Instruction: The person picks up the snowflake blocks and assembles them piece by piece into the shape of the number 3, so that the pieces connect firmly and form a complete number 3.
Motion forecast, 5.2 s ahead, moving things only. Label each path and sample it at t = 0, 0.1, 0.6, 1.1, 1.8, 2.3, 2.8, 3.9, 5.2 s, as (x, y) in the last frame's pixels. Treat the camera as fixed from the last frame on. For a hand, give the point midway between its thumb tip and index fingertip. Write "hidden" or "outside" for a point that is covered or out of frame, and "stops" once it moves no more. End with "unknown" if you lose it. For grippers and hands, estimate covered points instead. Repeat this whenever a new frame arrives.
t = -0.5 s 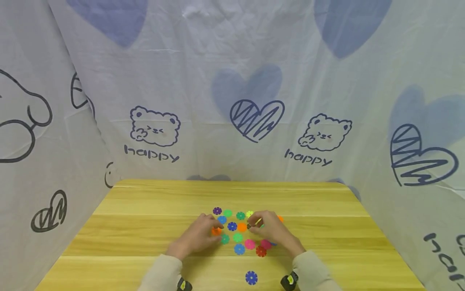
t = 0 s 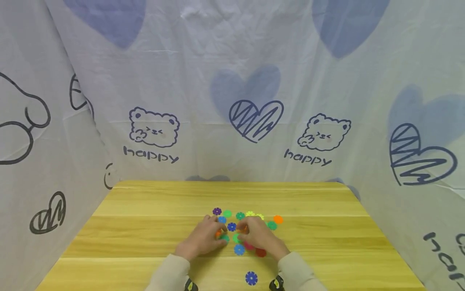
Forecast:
dark green snowflake block: (225, 239) (225, 239) (225, 238) (225, 239) (225, 233) (229, 231) stops
light green snowflake block: (237, 238) (237, 238) (238, 237) (238, 236) (240, 229) (237, 230) stops

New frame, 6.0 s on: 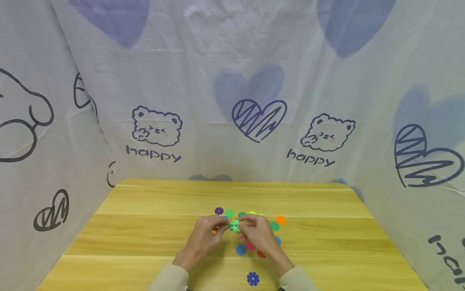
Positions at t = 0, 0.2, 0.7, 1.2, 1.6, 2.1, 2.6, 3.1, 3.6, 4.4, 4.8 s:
dark green snowflake block: (227, 226) (228, 227) (228, 227) (227, 229) (226, 231) (222, 230) (218, 232) (219, 233) (221, 231) stops
light green snowflake block: (235, 226) (236, 225) (236, 227) (235, 228) (234, 230) (230, 229) (227, 231) (227, 232) (229, 230) stops
light blue snowflake block: (241, 250) (241, 250) (241, 250) (241, 250) (241, 250) (241, 250) (241, 250) (240, 250) (242, 251) (245, 240) (245, 232)
right hand: (236, 218) (237, 218) (237, 220) (236, 223) (236, 225) (238, 226) (236, 238) (237, 244) (238, 247) (240, 231) (241, 223)

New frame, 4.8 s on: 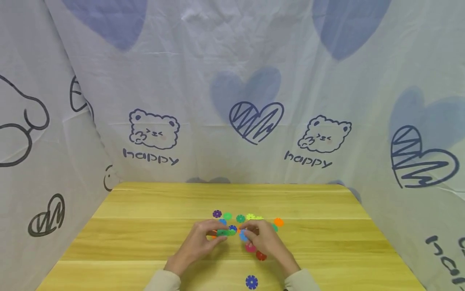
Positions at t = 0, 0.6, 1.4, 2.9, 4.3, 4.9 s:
dark green snowflake block: (222, 233) (224, 233) (224, 237) (220, 234) (220, 249) (220, 249)
light blue snowflake block: (244, 235) (242, 233) (240, 234) (236, 228) (230, 232) (230, 233)
right hand: (239, 226) (239, 224) (237, 225) (238, 220) (246, 242) (246, 239)

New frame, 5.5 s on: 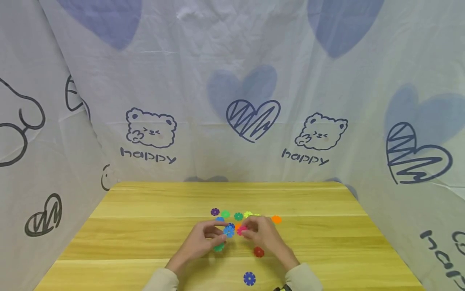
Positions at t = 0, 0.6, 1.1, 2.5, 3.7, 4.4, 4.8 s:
dark green snowflake block: (219, 247) (220, 247) (220, 247) (221, 251) (218, 259) (217, 254) (217, 250)
light green snowflake block: (225, 239) (225, 240) (225, 240) (224, 242) (219, 248) (218, 244) (218, 241)
light blue snowflake block: (230, 231) (230, 231) (229, 232) (229, 235) (221, 239) (221, 235) (221, 233)
pink snowflake block: (242, 231) (238, 230) (237, 230) (235, 231) (226, 233) (225, 229) (225, 227)
right hand: (239, 226) (235, 226) (235, 227) (236, 226) (257, 239) (255, 240) (252, 241)

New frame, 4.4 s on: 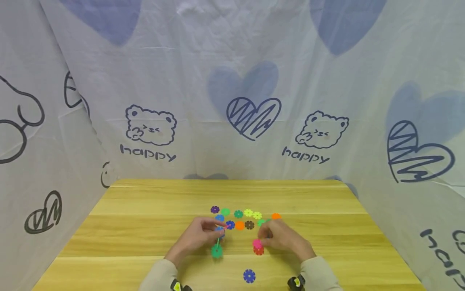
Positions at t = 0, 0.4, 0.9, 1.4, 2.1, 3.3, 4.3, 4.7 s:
dark green snowflake block: (217, 251) (217, 248) (217, 246) (216, 245) (215, 247) (214, 242) (216, 239) (225, 249)
light green snowflake block: (218, 242) (218, 238) (220, 238) (219, 238) (218, 241) (218, 235) (220, 231) (227, 239)
pink snowflake block: (258, 244) (256, 243) (249, 228) (241, 224) (241, 227) (240, 225) (238, 217) (240, 220)
left hand: (225, 225) (225, 223) (226, 222) (228, 223) (229, 225) (228, 219) (227, 215) (231, 219)
right hand: (255, 238) (252, 239) (246, 220) (238, 216) (238, 217) (237, 217) (238, 212) (238, 212)

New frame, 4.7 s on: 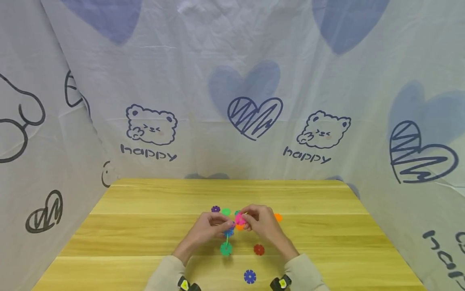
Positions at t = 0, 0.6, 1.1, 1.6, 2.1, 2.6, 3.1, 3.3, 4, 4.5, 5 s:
dark green snowflake block: (226, 249) (228, 255) (219, 252) (217, 251) (218, 252) (219, 250) (221, 249) (221, 249) (218, 246) stops
light green snowflake block: (227, 239) (227, 245) (219, 242) (217, 241) (218, 241) (219, 240) (220, 239) (221, 239) (219, 236) stops
light blue snowflake block: (229, 232) (228, 238) (219, 234) (217, 234) (217, 235) (218, 234) (220, 232) (221, 232) (220, 230) stops
pink snowflake block: (240, 220) (238, 223) (228, 220) (227, 220) (228, 221) (228, 219) (231, 218) stops
dark blue snowflake block: (250, 276) (250, 276) (250, 276) (248, 276) (248, 259) (246, 226) (241, 218) stops
right hand: (239, 212) (237, 215) (243, 239) (244, 270) (244, 253) (243, 220) (239, 216) stops

